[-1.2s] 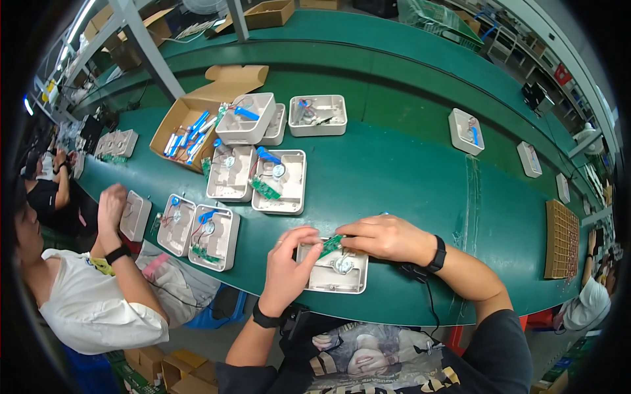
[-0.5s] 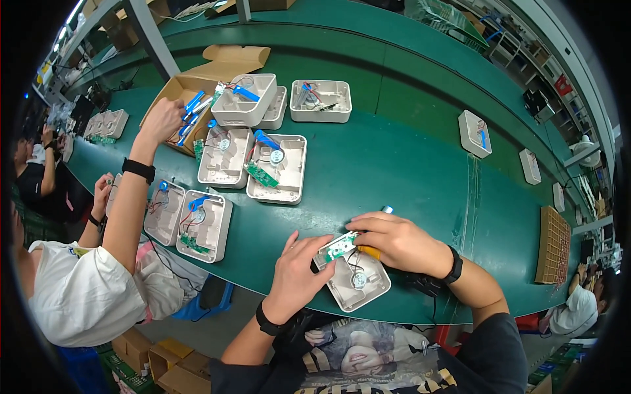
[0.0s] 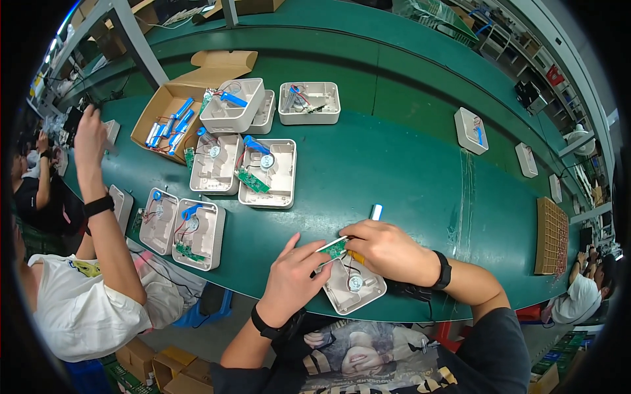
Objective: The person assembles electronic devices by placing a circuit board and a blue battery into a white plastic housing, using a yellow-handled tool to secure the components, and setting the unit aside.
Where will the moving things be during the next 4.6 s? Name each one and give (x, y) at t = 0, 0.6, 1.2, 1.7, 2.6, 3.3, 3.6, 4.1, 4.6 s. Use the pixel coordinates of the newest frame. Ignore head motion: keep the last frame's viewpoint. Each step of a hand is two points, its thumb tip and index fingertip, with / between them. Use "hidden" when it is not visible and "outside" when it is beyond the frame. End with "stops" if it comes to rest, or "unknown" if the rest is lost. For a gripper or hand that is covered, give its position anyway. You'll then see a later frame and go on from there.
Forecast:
white plastic housing: (350, 280) (349, 281) (348, 280) (352, 268) stops
blue cylindrical battery: (376, 214) (376, 214) (376, 214) (368, 223) (356, 246) (359, 253) (357, 252) (360, 257) (360, 258)
right hand: (356, 255)/(352, 249) (358, 253)/(353, 248) (363, 244)/(356, 239) (378, 229)/(366, 218) (361, 257)/(354, 238) (360, 261)/(355, 246) (368, 258)/(355, 242) (378, 269)/(362, 248) (375, 262)/(368, 244)

